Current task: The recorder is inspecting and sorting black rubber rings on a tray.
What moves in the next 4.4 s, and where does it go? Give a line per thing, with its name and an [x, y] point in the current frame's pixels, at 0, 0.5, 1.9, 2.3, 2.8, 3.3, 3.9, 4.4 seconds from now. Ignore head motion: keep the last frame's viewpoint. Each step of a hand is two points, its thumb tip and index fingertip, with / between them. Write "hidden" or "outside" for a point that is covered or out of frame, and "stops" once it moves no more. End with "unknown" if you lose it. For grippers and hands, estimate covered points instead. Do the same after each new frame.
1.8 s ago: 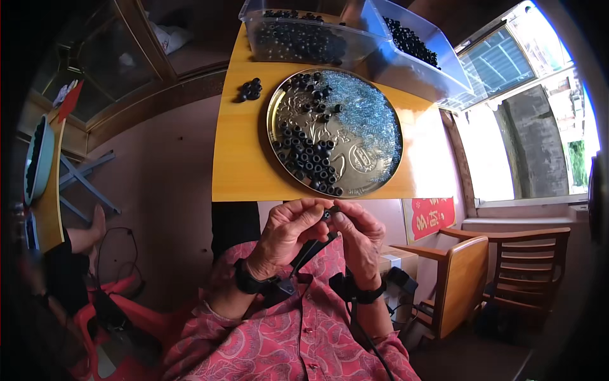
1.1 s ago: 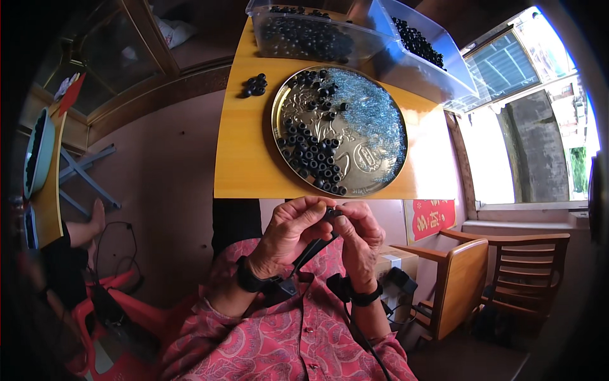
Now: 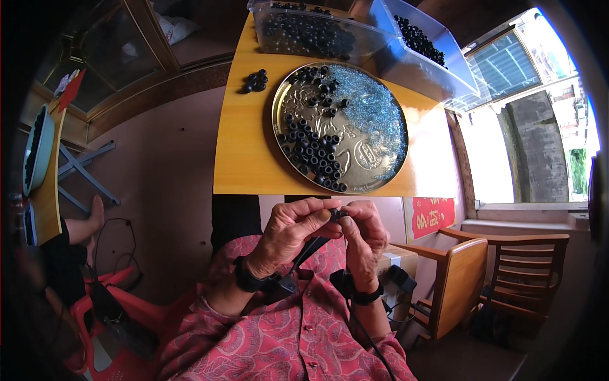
black rubber ring: [335, 214] [333, 217] [321, 217] [307, 214] [300, 186] [284, 15] hidden hidden
left hand: [323, 212]/[336, 203] [325, 216]/[334, 206] [316, 215]/[324, 207] [297, 209]/[312, 203] [289, 180]/[305, 176] [280, 2]/[287, 11] [289, 76]/[293, 74] [292, 81]/[300, 80]
right hand: [343, 219]/[344, 212] [340, 222]/[344, 214] [331, 224]/[334, 215] [326, 214]/[318, 199] [325, 219]/[327, 192] [331, 224]/[331, 210] [332, 224]/[329, 215] [329, 225]/[328, 218]

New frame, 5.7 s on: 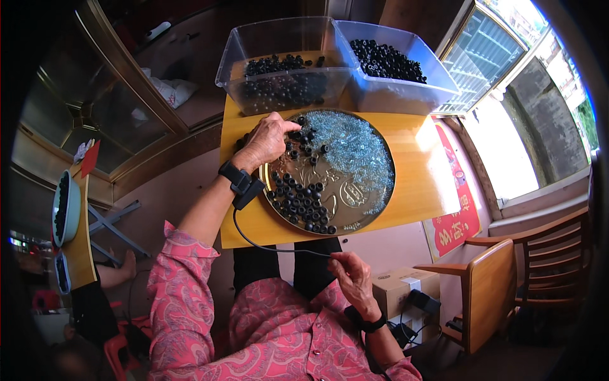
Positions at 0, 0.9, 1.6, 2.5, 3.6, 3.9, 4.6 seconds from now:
left hand: [280, 134]/[294, 130] [304, 155]/[301, 146] [294, 163]/[296, 160] [313, 241]/[323, 234] [273, 177]/[279, 169] [273, 181]/[280, 174] [276, 180]/[277, 177]
right hand: [334, 262]/[333, 257] [333, 264]/[334, 258] [332, 265]/[332, 259] [330, 254]/[330, 242] [336, 256]/[334, 248] [354, 242]/[353, 237] [367, 216]/[369, 209]

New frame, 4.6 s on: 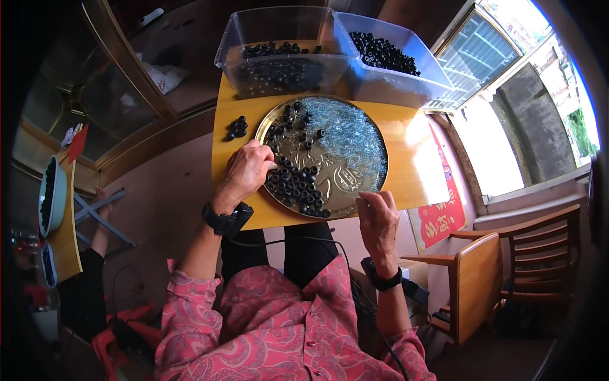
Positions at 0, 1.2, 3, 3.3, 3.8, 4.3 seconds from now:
black rubber ring: hidden [299, 197] [299, 231] [301, 234] [306, 238] [315, 242]
left hand: [271, 164]/[271, 161] [290, 196]/[300, 187] [293, 230]/[301, 224] [295, 233]/[302, 227] [297, 231]/[305, 225] [310, 237]/[320, 231]
right hand: [361, 201]/[363, 195] [340, 206]/[343, 205] [308, 234]/[313, 231] [306, 238]/[314, 234] [330, 243]/[321, 234] [346, 252]/[347, 232]

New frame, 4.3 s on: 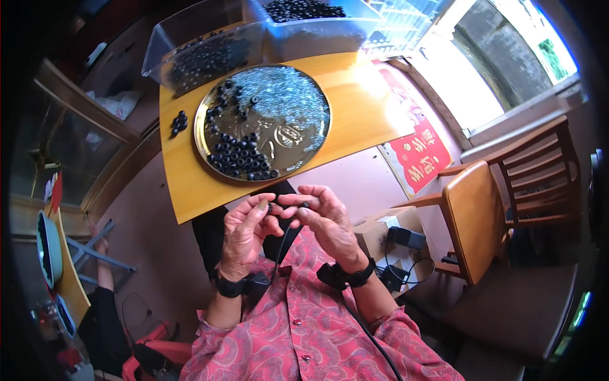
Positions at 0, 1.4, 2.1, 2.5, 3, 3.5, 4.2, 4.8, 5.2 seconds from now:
black rubber ring: [304, 205] [280, 197] [282, 195] [282, 195] [281, 195] [278, 197] [274, 204] stops
right hand: [302, 209]/[300, 188] [284, 200]/[279, 186] [287, 198]/[285, 191] [286, 199]/[283, 189] [287, 199]/[284, 189] [282, 203]/[280, 192] [276, 211]/[275, 200] stops

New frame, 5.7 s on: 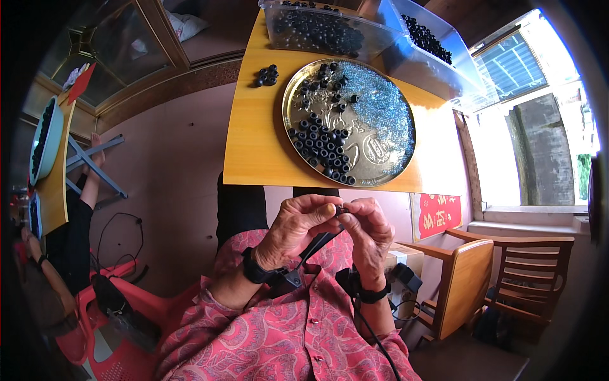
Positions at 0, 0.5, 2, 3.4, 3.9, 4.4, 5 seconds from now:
left hand: [327, 206]/[338, 200] [328, 211]/[337, 202] [321, 201]/[335, 200] stops

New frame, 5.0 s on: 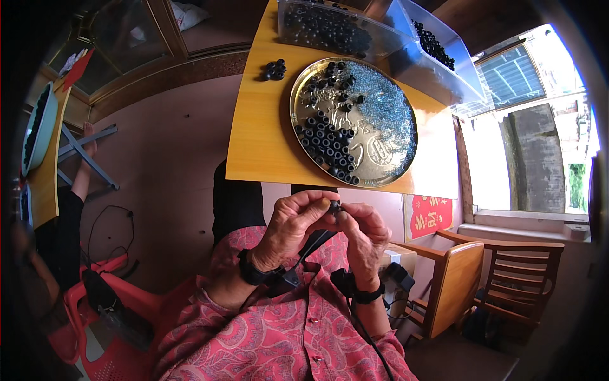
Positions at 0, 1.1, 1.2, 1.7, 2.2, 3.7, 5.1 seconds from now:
left hand: [325, 200]/[337, 195] [322, 209]/[329, 200] [323, 209]/[329, 200] [331, 220]/[331, 208] [331, 227]/[334, 216] [317, 206]/[332, 200] [316, 206]/[329, 197]
right hand: [342, 215]/[344, 207] [332, 222]/[335, 212] [333, 223]/[336, 212] [326, 227]/[332, 218] [324, 231]/[333, 223] [322, 220]/[328, 196] [332, 218]/[333, 208]

